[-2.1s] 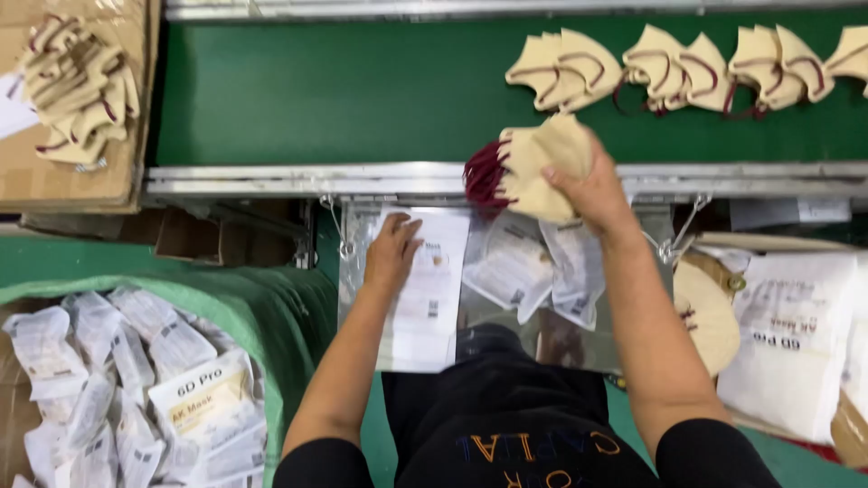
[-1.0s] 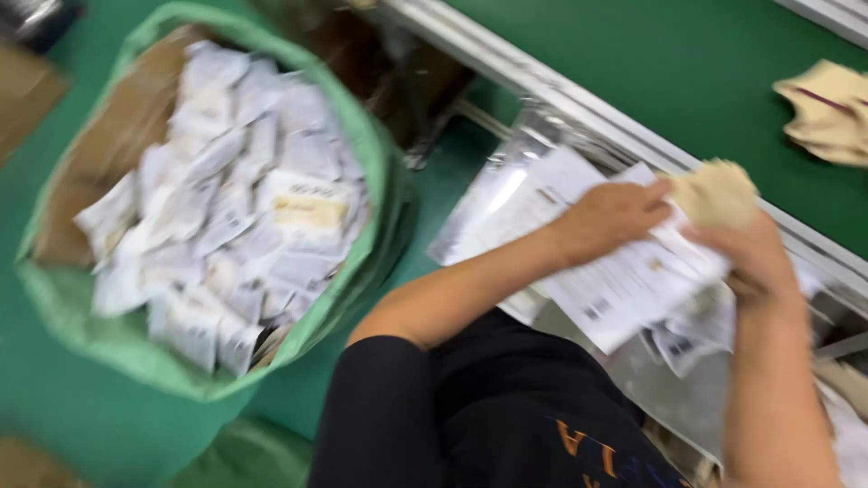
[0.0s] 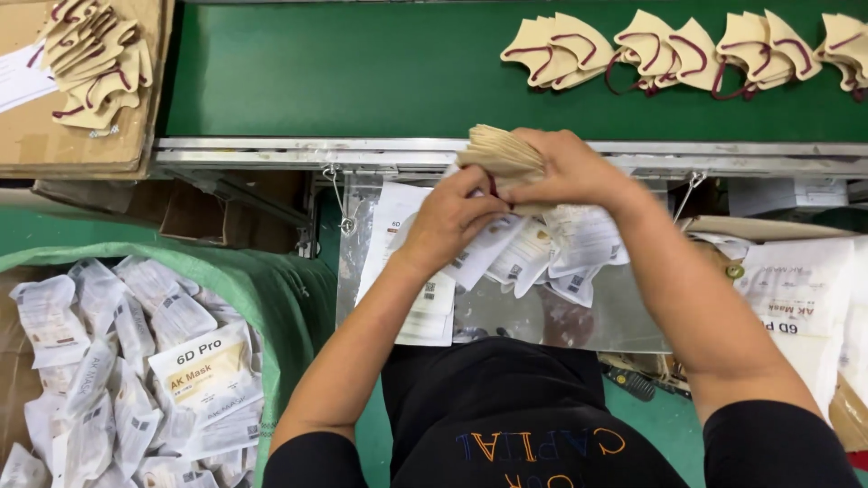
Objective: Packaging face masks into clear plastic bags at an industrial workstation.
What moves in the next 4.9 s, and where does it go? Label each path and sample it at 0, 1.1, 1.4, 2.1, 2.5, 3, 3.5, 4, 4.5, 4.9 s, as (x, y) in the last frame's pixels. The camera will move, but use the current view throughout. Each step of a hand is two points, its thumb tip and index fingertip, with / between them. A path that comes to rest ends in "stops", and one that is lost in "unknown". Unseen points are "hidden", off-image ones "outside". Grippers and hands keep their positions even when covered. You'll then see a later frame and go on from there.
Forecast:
white printed mask pouch: (475, 244) (517, 257) (513, 266) (467, 233) (522, 247) (511, 238) (538, 225) (541, 216) stops
stack of beige masks with maroon loops: (665, 52) (665, 52) (665, 52) (665, 52) (665, 52) (665, 52) (665, 52) (665, 52) (493, 21) (456, 59)
filled white mask pouch: (587, 237) (587, 237) (587, 237) (587, 237) (622, 225) (663, 239) (637, 204) stops
left hand: (500, 219)/(504, 208) (533, 241)/(515, 209) (498, 224)/(495, 219) (435, 184)/(435, 186) (519, 213)/(496, 195) (491, 199)/(469, 199) (512, 216)/(477, 182) (452, 165)/(444, 144) (360, 39)/(340, 22) (400, 89)/(363, 75)
right hand: (511, 189)/(515, 156) (548, 247)/(529, 239) (521, 245)/(511, 244) (538, 285)/(540, 285) (617, 231)/(624, 219) (651, 239)/(650, 222) (746, 160)/(757, 156) (642, 87)/(661, 61) (576, 66)/(587, 51) (484, 89)/(486, 64)

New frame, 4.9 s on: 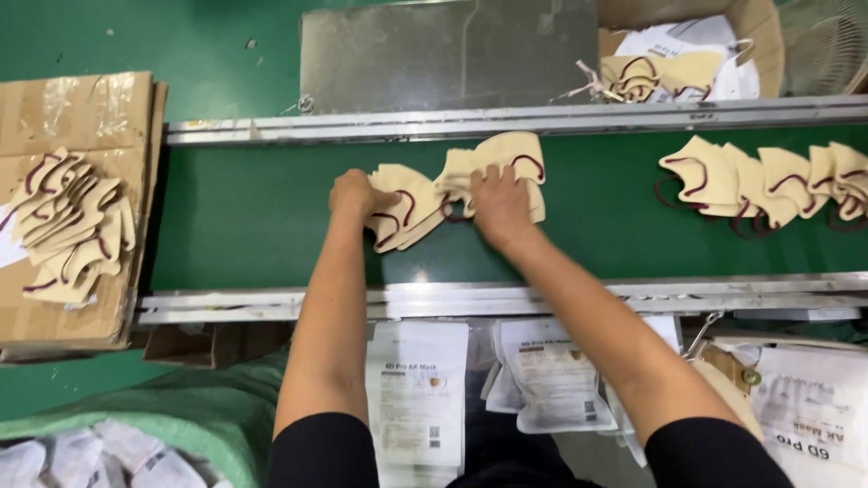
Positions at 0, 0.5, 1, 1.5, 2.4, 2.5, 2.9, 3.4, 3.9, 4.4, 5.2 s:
stack of beige masks with maroon loops: (454, 192) (484, 215) (504, 206) (538, 210) (500, 221) (500, 233) (587, 182) (487, 258) (471, 250) (525, 292) (585, 437)
white printed mask pouch: (418, 393) (418, 393) (418, 393) (418, 393) (418, 393) (418, 393) (418, 393) (418, 393) (418, 393) (418, 366) (468, 423)
left hand: (397, 196)/(359, 182) (454, 212)/(444, 186) (463, 194)/(455, 181) (471, 248)/(461, 160) (466, 230)/(459, 172) (477, 228)/(463, 170) (400, 213)/(371, 188) (478, 254)/(436, 151) (468, 243)/(455, 197) (414, 324)/(408, 322) (470, 358)/(463, 347)
right hand: (482, 197)/(482, 173) (505, 180)/(509, 155) (505, 201)/(504, 186) (463, 256)/(485, 157) (453, 237)/(471, 165) (463, 224)/(471, 175) (504, 163)/(509, 152) (464, 212)/(480, 191) (472, 246)/(476, 205) (533, 259)/(540, 220) (548, 328)/(552, 295)

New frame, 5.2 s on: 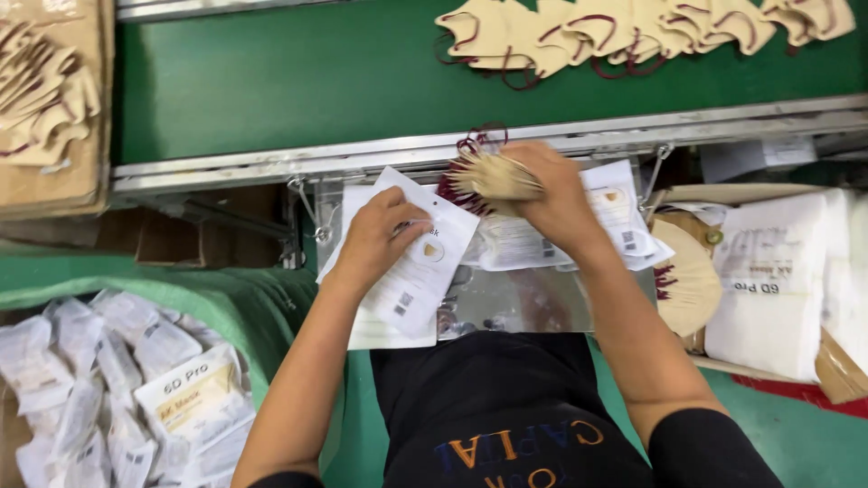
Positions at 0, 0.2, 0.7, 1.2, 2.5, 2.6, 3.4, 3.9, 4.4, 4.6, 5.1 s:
white printed mask pouch: (522, 237) (522, 237) (522, 237) (522, 237) (522, 237) (522, 237) (522, 237) (522, 237) (529, 230) (478, 222) hidden
stack of beige masks with maroon loops: (491, 179) (501, 195) (467, 145) (495, 198) hidden hidden hidden hidden hidden hidden hidden
white printed mask pouch: (414, 253) (421, 248) (411, 237) (416, 250) (484, 239) (488, 250) (477, 255) (473, 218) (512, 234) (474, 224) (75, 479)
filled white mask pouch: (613, 214) (613, 214) (613, 214) (613, 214) (613, 214) (613, 214) (613, 214) (613, 214) (582, 222) (535, 198) hidden
left hand: (429, 233)/(422, 223) (450, 235)/(443, 227) (472, 230)/(473, 222) (445, 233)/(447, 224) (489, 223)/(475, 207) (492, 218)/(481, 216) (464, 219)/(459, 220) (432, 171)/(433, 174) (510, 226)/(456, 215) (471, 222)/(415, 192) (119, 467)/(81, 471)
right hand: (501, 193)/(500, 155) (527, 224)/(489, 176) (470, 170)/(474, 129) (502, 195)/(480, 165) (507, 232)/(492, 216) (504, 243)/(488, 233) (479, 241)/(475, 233) (623, 226)/(625, 224) (590, 237)/(599, 210) (580, 208)/(584, 164) (319, 247)/(304, 202)

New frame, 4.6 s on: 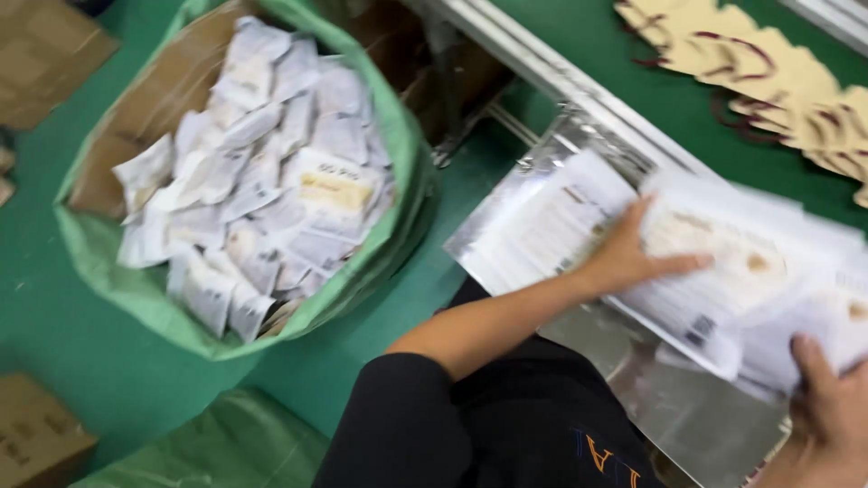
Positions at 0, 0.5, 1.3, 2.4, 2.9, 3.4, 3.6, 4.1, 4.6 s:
white printed mask pouch: (698, 271) (236, 171) hidden (331, 158) stops
stack of beige masks with maroon loops: (739, 61) (739, 61) (712, 105) (649, 42) (653, 76) (641, 73) (630, 64) (631, 86) (662, 110)
left hand: (692, 266)/(646, 194) (262, 186)/(239, 164) (663, 15)/outside outside (578, 32)/(555, 24) (610, 50)/(613, 26) (581, 41)/(580, 25) (626, 42)/(614, 72) (664, 97)/(667, 69)
right hand: (794, 345)/(839, 314) (549, 168)/(568, 121) (803, 170)/(837, 151) (659, 119)/(740, 77) (765, 128)/(768, 99) (700, 111)/(701, 78) (720, 94)/(731, 75) (661, 106)/(690, 75) (799, 170)/outside

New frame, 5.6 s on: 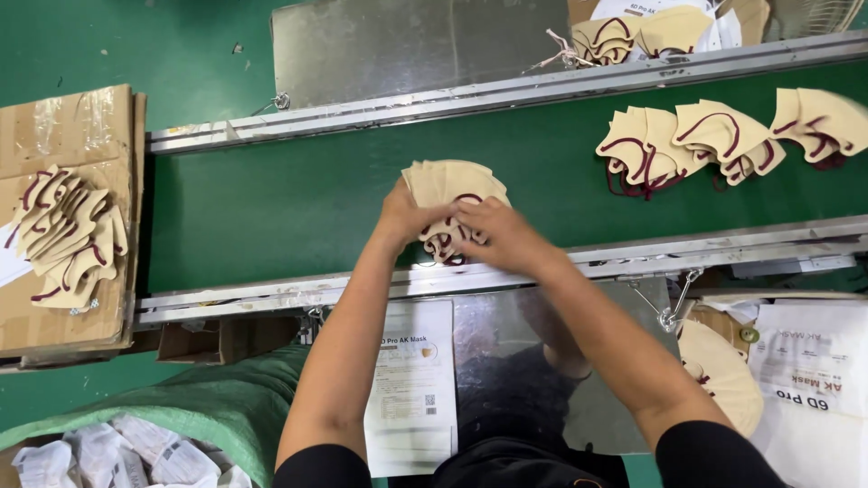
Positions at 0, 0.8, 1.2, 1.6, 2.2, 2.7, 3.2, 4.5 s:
stack of beige masks with maroon loops: (454, 203) (491, 207) (490, 212) (502, 181) (422, 204) (441, 204) (427, 201) (507, 348)
left hand: (454, 207)/(425, 175) (480, 252)/(459, 159) (491, 235)/(475, 154) (453, 204)/(365, 129) (387, 211)/(339, 148) (443, 244)/(433, 154) (434, 228)/(420, 152) (514, 382)/(490, 293)
right hand: (465, 235)/(465, 212) (502, 238)/(497, 174) (471, 238)/(486, 171) (509, 161)/(503, 148) (414, 201)/(425, 172) (431, 232)/(442, 158) (409, 229)/(419, 167) (489, 335)/(501, 306)

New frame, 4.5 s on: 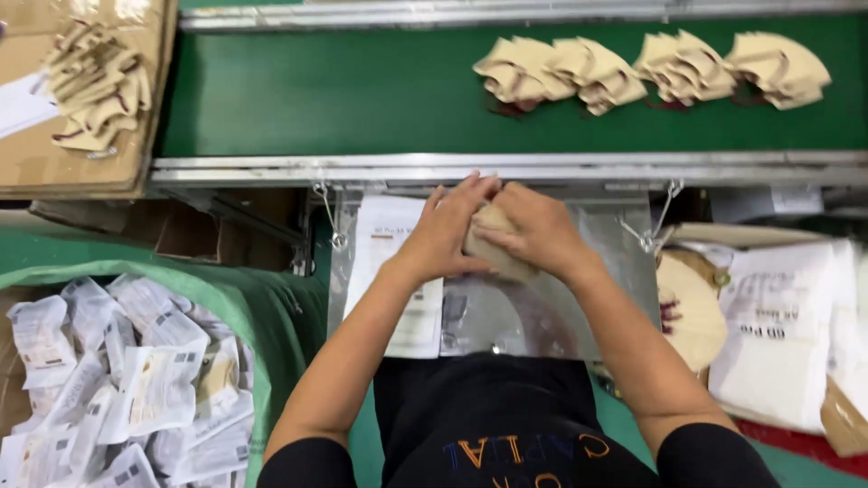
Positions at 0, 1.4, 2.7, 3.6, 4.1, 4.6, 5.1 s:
stack of beige masks with maroon loops: (495, 241) (509, 266) (488, 257) (507, 277) (518, 225) (509, 220) (512, 204)
white printed mask pouch: (393, 268) (393, 268) (393, 268) (393, 268) (408, 255) (479, 277) (494, 254)
left hand: (498, 268)/(488, 174) (480, 243)/(516, 239) (468, 238)/(484, 234) (498, 298)/(505, 250) (396, 228)/(394, 217) (473, 254)/(474, 246) (469, 266)/(479, 251)
right hand: (479, 235)/(493, 210) (567, 248)/(559, 222) (814, 353)/(828, 360) (494, 298)/(507, 246) (534, 224)/(532, 207) (501, 252)/(497, 210) (515, 224)/(516, 186)

